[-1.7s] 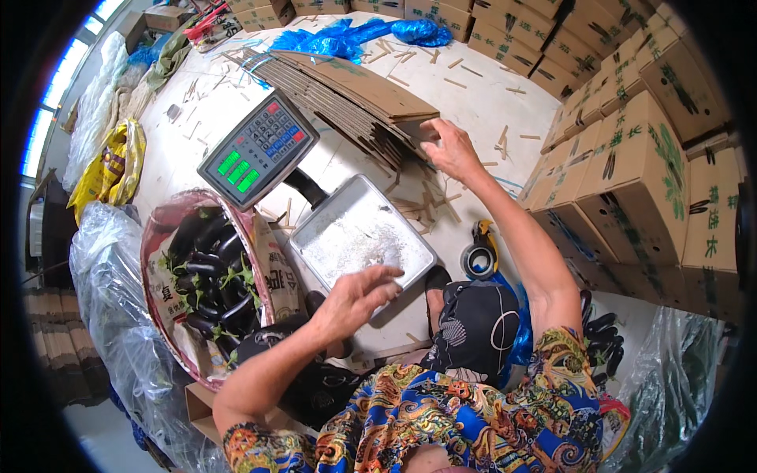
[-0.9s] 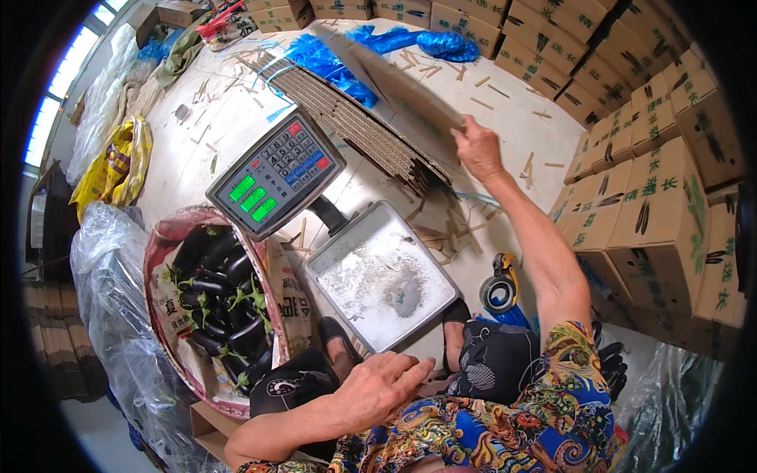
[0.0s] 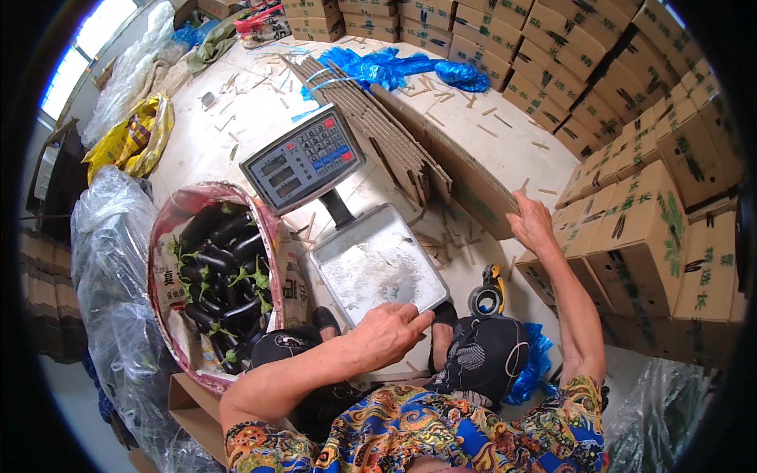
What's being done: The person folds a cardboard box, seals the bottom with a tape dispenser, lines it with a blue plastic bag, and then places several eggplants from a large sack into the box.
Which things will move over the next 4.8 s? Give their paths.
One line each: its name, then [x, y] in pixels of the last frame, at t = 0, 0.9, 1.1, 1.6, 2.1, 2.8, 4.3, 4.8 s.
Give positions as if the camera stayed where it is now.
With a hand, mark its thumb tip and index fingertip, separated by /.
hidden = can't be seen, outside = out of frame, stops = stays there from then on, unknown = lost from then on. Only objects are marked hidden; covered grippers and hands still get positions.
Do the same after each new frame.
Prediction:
cardboard box with green print: [455, 160] [478, 181] [471, 163] [458, 148] [469, 155] [486, 160] [360, 297] [343, 279]
flattened cardboard box: hidden hidden hidden [455, 157] [441, 140] [433, 134] [431, 193] [431, 193]
left hand: [414, 338]/[429, 315] [436, 311]/[447, 288] [444, 290]/[451, 264] [450, 247]/[435, 215] [469, 218]/[470, 186] [442, 176]/[435, 146] [276, 253]/[276, 242] [368, 383]/[369, 369]
right hand: [511, 215]/[515, 201] [500, 222]/[513, 210] [487, 191]/[501, 184] [474, 167]/[465, 169] [491, 182]/[498, 177] [513, 198]/[515, 195] [487, 360]/[488, 349] [472, 335]/[462, 317]

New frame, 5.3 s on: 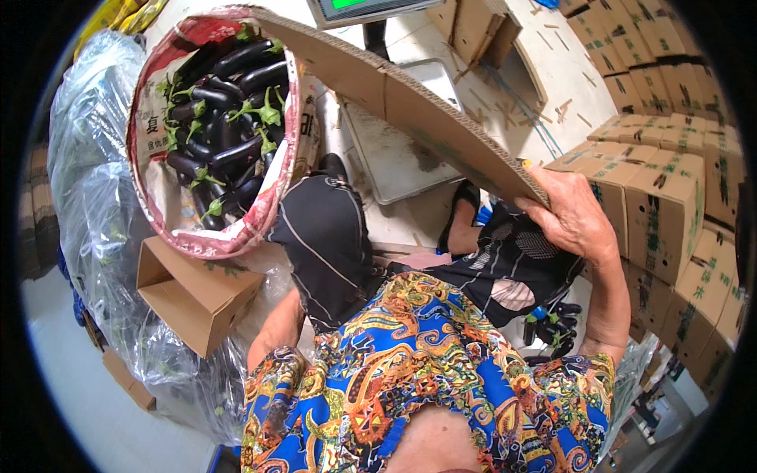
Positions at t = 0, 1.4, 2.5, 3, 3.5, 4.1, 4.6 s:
cardboard box with green print: [396, 104] [456, 123] [453, 111] [440, 119] [446, 125] [439, 119] [431, 117]
left hand: [446, 223]/[450, 210] [354, 14]/outside [369, 38]/[350, 3] [339, 25]/[336, 16] [392, 40]/[392, 20] [388, 28]/[396, 21] [377, 16]/[395, 27]
right hand: [526, 202]/[529, 183] [527, 157]/[528, 157] [436, 101]/[418, 76] [449, 152]/[483, 109] [547, 130]/[542, 147] [470, 123]/[499, 88] [471, 127]/[499, 86]

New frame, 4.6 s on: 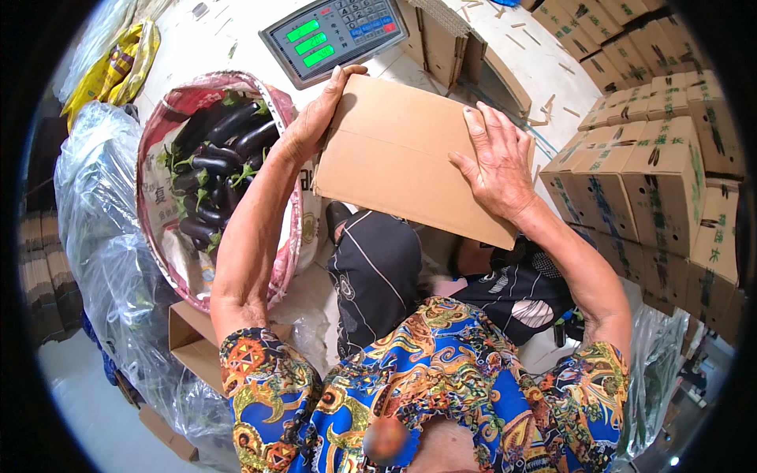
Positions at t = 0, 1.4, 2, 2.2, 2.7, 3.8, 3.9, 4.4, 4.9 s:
cardboard box with green print: [414, 156] [420, 161] [385, 178] [387, 184] [405, 175] [437, 169] stops
yellow tape dispenser: [554, 191] [554, 191] [554, 191] [596, 174] [624, 180] [482, 125] [480, 124] [471, 121] [465, 133]
left hand: [342, 69]/[363, 72] [368, 80]/[365, 79] [333, 81]/[337, 84] [338, 80]/[341, 83] [349, 80]/[352, 82] [406, 85]/[422, 98] [411, 91]/[427, 106] [404, 99]/[411, 107] [284, 133]/[286, 142]
right hand: [453, 157]/[472, 110] [451, 157]/[464, 104] [511, 216]/[527, 214] [507, 214]/[523, 213] [612, 203]/[621, 180] [492, 171]/[503, 106] [491, 170]/[501, 106] [477, 170]/[483, 100] [469, 176]/[474, 105]

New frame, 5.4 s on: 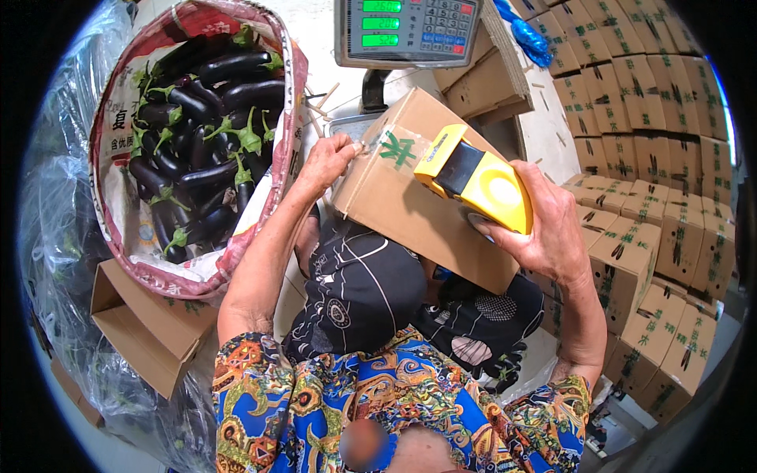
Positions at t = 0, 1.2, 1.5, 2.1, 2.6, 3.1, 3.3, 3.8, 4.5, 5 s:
cardboard box with green print: [416, 189] [420, 200] [429, 207] [443, 196] [440, 196] [437, 195] [436, 194] [435, 193] [399, 186] [400, 179]
yellow tape dispenser: [475, 181] [483, 189] [483, 188] [542, 264] [503, 255] [483, 233] [468, 222] [500, 246] stops
left hand: [358, 148]/[347, 161] [431, 98]/[425, 81] [430, 106]/[418, 71] [414, 90]/[398, 57] [405, 86]/[395, 52] [402, 80]/[393, 47] [402, 80]/[386, 48] [399, 76]/[381, 46] [371, 69]/[359, 75] [278, 78]/[299, 97]
right hand: [487, 226]/[512, 174] [493, 230]/[514, 177] [498, 229]/[518, 184] [537, 286]/[557, 256] [494, 273]/[513, 249] [477, 253]/[480, 236] [465, 237]/[471, 222] [488, 225]/[491, 223] [474, 180]/[457, 173] [509, 182]/[487, 170]

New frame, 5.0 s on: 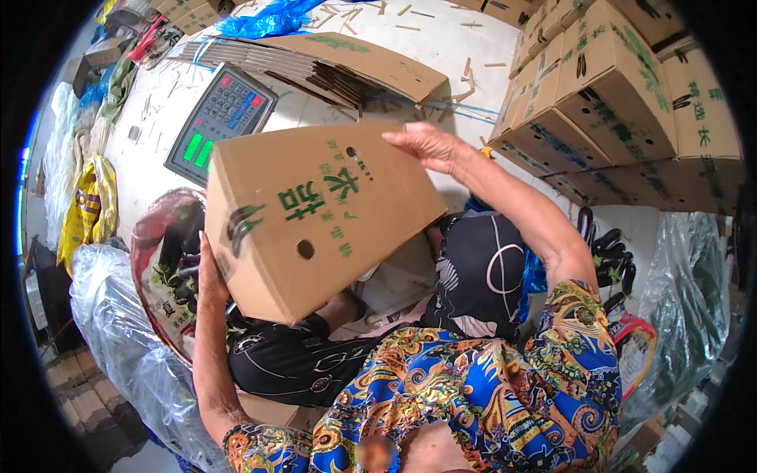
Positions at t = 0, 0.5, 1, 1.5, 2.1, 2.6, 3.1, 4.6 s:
cardboard box with green print: [319, 213] [353, 179] [354, 213] [357, 217] [328, 221] [330, 215] [354, 246] [354, 246]
blue plastic bag: hidden hidden hidden hidden hidden hidden [534, 240] [296, 170]
left hand: [202, 230]/[229, 221] [219, 201]/[237, 179] [286, 202]/[287, 197] [279, 220]/[288, 223] [270, 203]/[256, 200] [278, 227]/[242, 197] [277, 204]/[269, 186] [169, 180]/[175, 173]
right hand: [388, 133]/[376, 138] [358, 311]/[339, 309] [363, 177]/[383, 151] [404, 159]/[422, 149] [381, 207]/[382, 190] [522, 239]/[540, 243] [536, 236]/[533, 238] [458, 103]/[449, 98]

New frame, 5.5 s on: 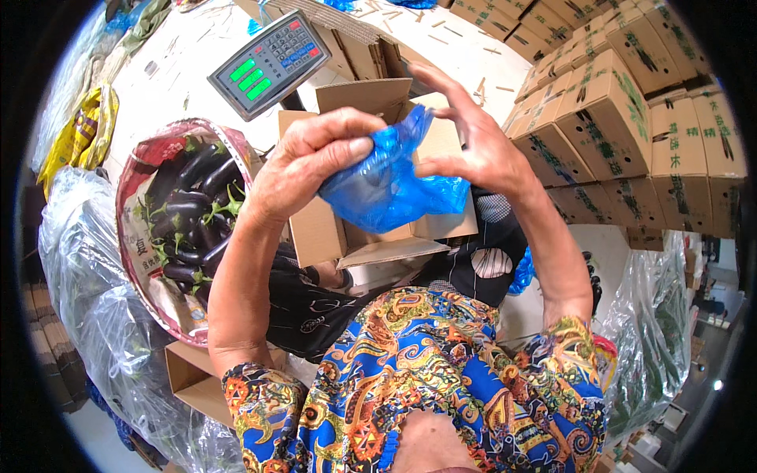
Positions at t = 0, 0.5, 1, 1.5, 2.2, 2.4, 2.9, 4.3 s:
blue plastic bag: [388, 177] [397, 153] [392, 152] [387, 160] [338, 160] [330, 172] [364, 220] [378, 196]
left hand: [367, 143]/[384, 135] [335, 144]/[340, 118] [347, 143]/[349, 135] [340, 98]/[337, 104] [243, 83]/[257, 81] [215, 84]/[229, 81] [288, 63]/[291, 71] [252, 178]/[252, 184]
right hand: [416, 172]/[415, 83] [453, 122]/[442, 98] [416, 159]/[405, 122] [415, 161]/[410, 145] [418, 233]/[425, 227] [431, 257]/[445, 248] [336, 198]/[346, 135] [516, 160]/[509, 160]

